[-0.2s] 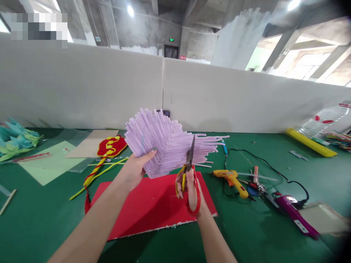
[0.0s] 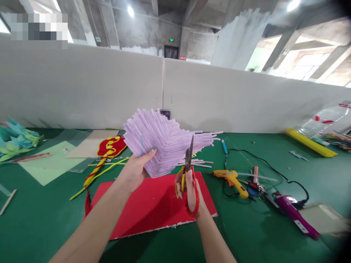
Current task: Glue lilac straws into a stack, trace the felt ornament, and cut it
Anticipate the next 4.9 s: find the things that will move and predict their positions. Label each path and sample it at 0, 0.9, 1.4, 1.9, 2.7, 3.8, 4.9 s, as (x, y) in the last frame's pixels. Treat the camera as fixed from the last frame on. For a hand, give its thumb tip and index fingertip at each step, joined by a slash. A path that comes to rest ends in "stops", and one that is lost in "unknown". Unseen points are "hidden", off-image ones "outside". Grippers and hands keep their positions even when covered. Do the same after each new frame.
left hand: (157, 149)/(155, 140) (163, 152)/(162, 145) (158, 150)/(156, 142) (155, 151)/(154, 143) stops
right hand: (187, 170)/(176, 181) (189, 168)/(182, 182) (186, 169)/(183, 186) (186, 170)/(177, 183) (187, 170)/(177, 182) (184, 172)/(175, 183) (183, 173)/(177, 186)

